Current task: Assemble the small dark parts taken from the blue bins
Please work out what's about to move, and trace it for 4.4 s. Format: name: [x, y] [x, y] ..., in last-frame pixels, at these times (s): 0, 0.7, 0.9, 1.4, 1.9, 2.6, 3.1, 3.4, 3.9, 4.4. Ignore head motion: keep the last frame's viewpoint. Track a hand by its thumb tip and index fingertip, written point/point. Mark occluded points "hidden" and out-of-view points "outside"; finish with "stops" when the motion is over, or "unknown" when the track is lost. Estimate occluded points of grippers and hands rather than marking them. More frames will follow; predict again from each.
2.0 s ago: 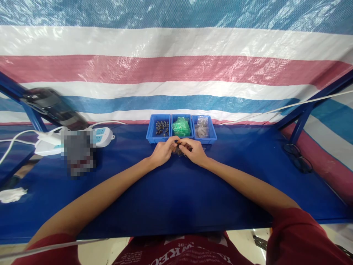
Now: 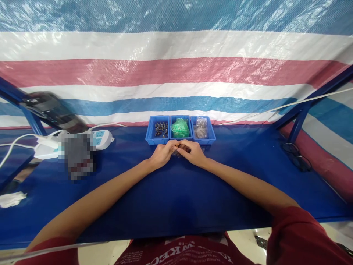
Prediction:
right hand: [178, 149]/[176, 146] [178, 150]/[177, 147] [178, 150]/[178, 148] [179, 149]/[179, 150] [179, 149]/[183, 153] [181, 150]/[181, 152] stops

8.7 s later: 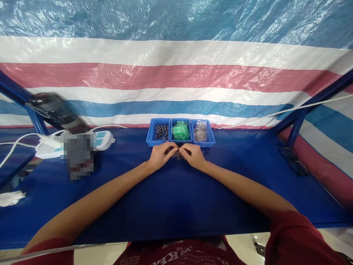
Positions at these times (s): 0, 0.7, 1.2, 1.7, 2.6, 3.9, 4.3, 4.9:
right hand: [180, 149]/[183, 156] [180, 149]/[182, 156] [181, 149]/[178, 149] [181, 150]/[177, 148] [177, 153]/[177, 153] [181, 148]/[179, 151] [180, 150]/[178, 152] [180, 150]/[181, 155]

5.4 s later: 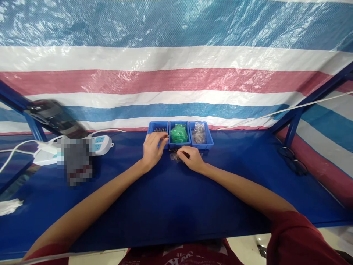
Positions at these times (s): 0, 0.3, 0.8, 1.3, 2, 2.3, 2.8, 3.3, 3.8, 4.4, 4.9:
small dark part: hidden hidden [166, 135] [173, 146] [173, 148] stops
left hand: [166, 139]/[167, 136] [165, 136]/[166, 134] [166, 137]/[167, 132] [171, 148]/[173, 148] [172, 149]/[174, 148] [172, 150]/[174, 149] [172, 150]/[174, 149] [173, 150]/[174, 149] [173, 150]/[174, 149] [173, 150]/[175, 148] [173, 149]/[175, 146]
right hand: [180, 152]/[179, 157] [179, 152]/[179, 157] [179, 152]/[179, 157] [183, 148]/[183, 154] [184, 162]/[187, 160] [185, 162]/[185, 161] [184, 159]/[184, 158] [183, 155]/[182, 153] [181, 151]/[176, 151] stops

